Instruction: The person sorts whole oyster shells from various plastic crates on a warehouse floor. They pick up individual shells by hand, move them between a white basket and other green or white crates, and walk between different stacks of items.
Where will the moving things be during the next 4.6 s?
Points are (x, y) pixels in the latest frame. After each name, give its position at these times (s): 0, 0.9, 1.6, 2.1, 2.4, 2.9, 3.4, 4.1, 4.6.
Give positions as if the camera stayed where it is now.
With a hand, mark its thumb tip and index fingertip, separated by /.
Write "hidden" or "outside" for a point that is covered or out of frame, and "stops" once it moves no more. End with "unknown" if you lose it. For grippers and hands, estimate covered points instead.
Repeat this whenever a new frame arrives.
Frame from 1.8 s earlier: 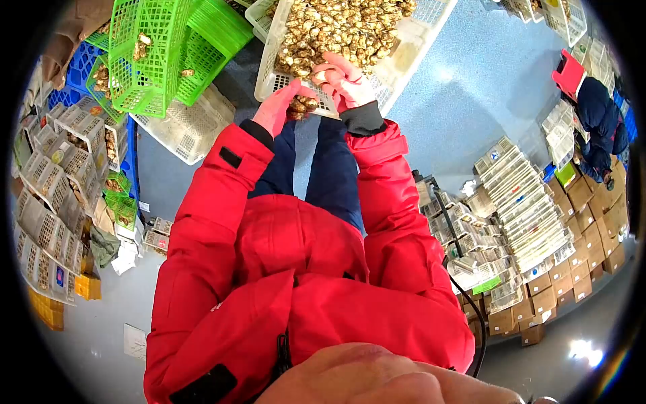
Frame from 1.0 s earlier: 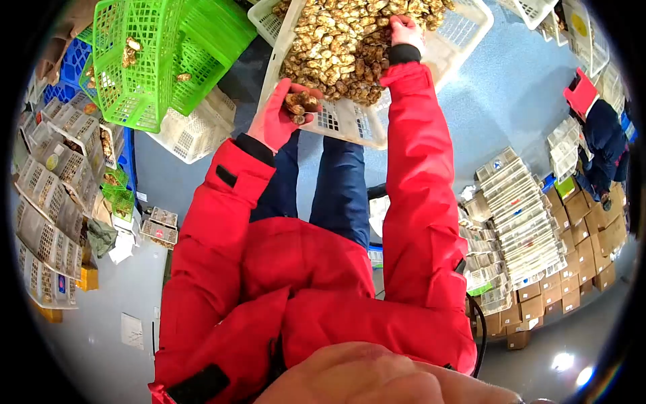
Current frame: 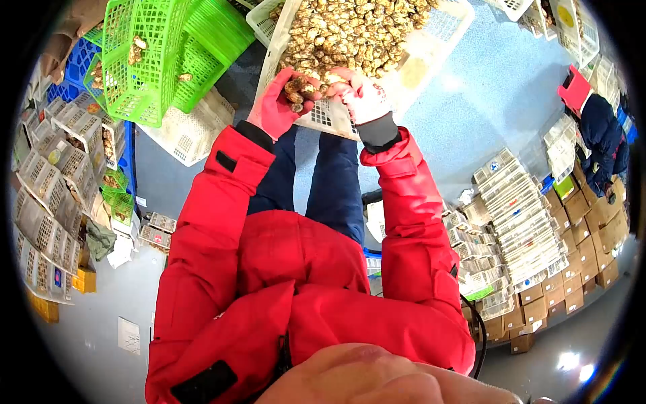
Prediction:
handful of brown shell-like pieces: (300, 92) (288, 90) (293, 89) (286, 93) (285, 93) (299, 93) (287, 98) (249, 104) (261, 106)
left hand: (283, 72)/(299, 78) (268, 73)/(289, 75) (275, 73)/(297, 76) (269, 77)/(289, 79) (267, 76)/(287, 80) (281, 77)/(301, 80) (269, 83)/(288, 86) (233, 95)/(248, 94) (241, 95)/(260, 93)
right hand: (339, 91)/(334, 75) (389, 50)/(392, 50) (349, 43)/(335, 38) (365, 20)/(384, 13) (374, 28)/(371, 17) (371, 30)/(357, 22) (362, 9)/outside (355, 5)/outside (346, 32)/(340, 9)

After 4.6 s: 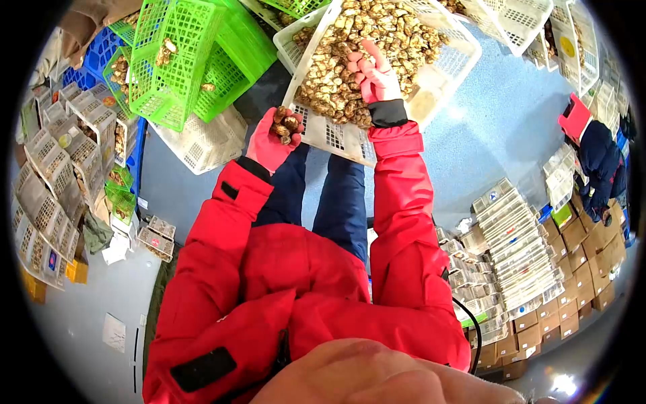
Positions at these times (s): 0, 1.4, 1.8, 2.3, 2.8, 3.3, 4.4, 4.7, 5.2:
handful of brown shell-like pieces: (286, 125) (281, 115) (292, 117) (304, 123) (287, 119) (281, 112) (299, 117) (312, 124) (320, 134)
left hand: (269, 112)/(286, 113) (267, 100)/(287, 105) (277, 102)/(294, 108) (289, 107)/(306, 113) (273, 102)/(294, 108) (266, 96)/(284, 102) (283, 101)/(304, 107) (298, 107)/(315, 114) (308, 116)/(323, 124)
right hand: (368, 66)/(364, 43) (354, 7)/(359, 9) (369, 31)/(354, 26) (383, 38)/(373, 33) outside (358, 1)/(361, 3) (392, 28)/(376, 24) (397, 49)/(372, 38) (377, 89)/(370, 65)

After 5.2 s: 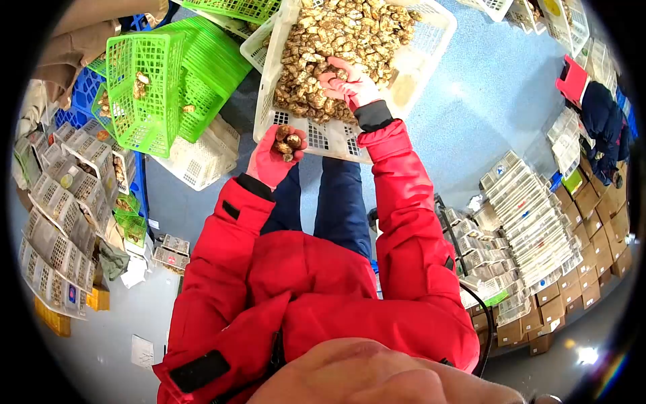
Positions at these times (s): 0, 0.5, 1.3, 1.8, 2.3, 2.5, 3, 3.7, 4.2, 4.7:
handful of brown shell-like pieces: (287, 143) (279, 143) (293, 145) (307, 156) (314, 158) (386, 209) (464, 311) (451, 305) (445, 302) (441, 317)
left hand: (272, 127)/(288, 132) (264, 127)/(280, 131) (274, 129)/(294, 133) (289, 137)/(308, 144) (295, 135)/(318, 139) (379, 178)/(393, 167) (465, 320)/(477, 310) (421, 339)/(428, 338) (452, 327)/(462, 325) (456, 336)/(461, 326)
right hand: (340, 85)/(332, 60) (364, 65)/(370, 54) (389, 59)/(371, 48) (371, 105)/(360, 69) (386, 162)/(390, 123) (424, 228)/(429, 185) (469, 307)/(480, 293) (423, 324)/(431, 319) (454, 302)/(458, 297) (437, 322)/(442, 320)

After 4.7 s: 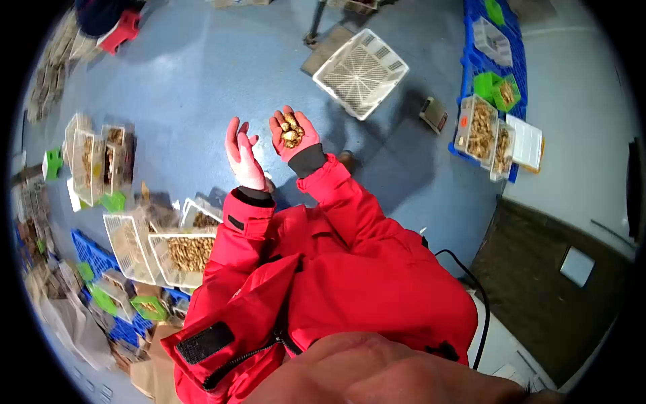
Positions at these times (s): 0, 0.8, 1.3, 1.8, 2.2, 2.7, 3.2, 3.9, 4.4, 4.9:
handful of brown shell-like pieces: (291, 131) (488, 76) (504, 53) (496, 38) (486, 40) hidden hidden hidden hidden hidden
left hand: (272, 121)/(265, 108) (451, 54)/(445, 59) (473, 25)/(472, 31) (421, 10)/(414, 7) outside/(466, 1) (475, 2)/(471, 6) outside outside (479, 28)/(466, 22) (479, 97)/(468, 93)
right hand: (325, 105)/(315, 101) (496, 74)/(494, 68) (509, 56)/(507, 52) (500, 40)/(498, 37) (489, 42)/(488, 39) (486, 38)/(481, 39) (480, 10)/(476, 11) outside (460, 19)/(463, 25) (456, 98)/(459, 104)

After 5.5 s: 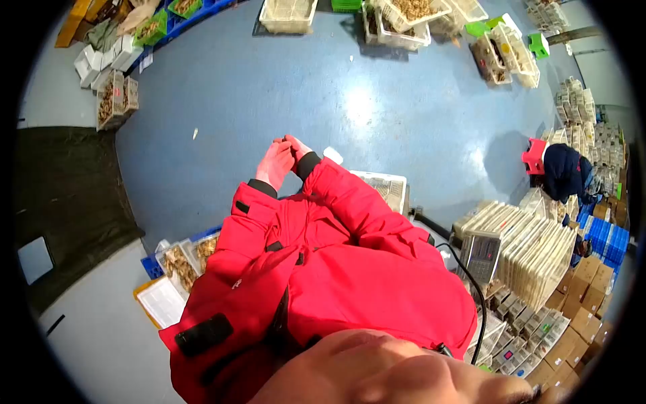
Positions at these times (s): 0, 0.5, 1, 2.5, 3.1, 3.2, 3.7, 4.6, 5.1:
left hand: (276, 145)/(288, 143) (356, 23)/(365, 32) outside outside outside outside outside outside outside
right hand: (289, 135)/(276, 141) (386, 45)/(375, 48) (421, 29)/(413, 31) (406, 14)/(399, 18) outside outside outside outside outside

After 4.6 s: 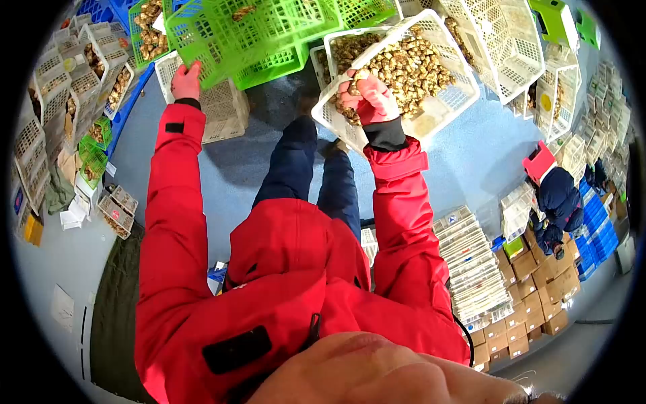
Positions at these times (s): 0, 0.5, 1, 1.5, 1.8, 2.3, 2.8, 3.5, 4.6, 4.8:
green plastic basket: (252, 22) (252, 21) (239, 23) (239, 16) (258, 16) stops
white crate full of brown shell-like pieces: (399, 83) (399, 83) (399, 83) (399, 83) (399, 83) (396, 96) (398, 87) stops
single tan shell-like piece: (357, 81) (372, 99) hidden hidden hidden hidden hidden hidden hidden hidden
left hand: (199, 63)/(197, 67) (205, 56)/(208, 58) (263, 57)/(252, 55) (253, 53)/(251, 58) (268, 65)/(265, 59) (344, 106)/(341, 86) (329, 123)/(321, 109) (329, 129)/(330, 123) (346, 111)/(349, 109) (358, 103)/(357, 97)
right hand: (369, 87)/(354, 72) (381, 97)/(372, 93) (379, 113)/(383, 109) (370, 71)/(383, 56) (390, 111)/(401, 99) (354, 150)/(359, 140) (395, 35)/(398, 34) (477, 72)/(469, 64) (383, 59)/(387, 58) (388, 91)/(385, 87)

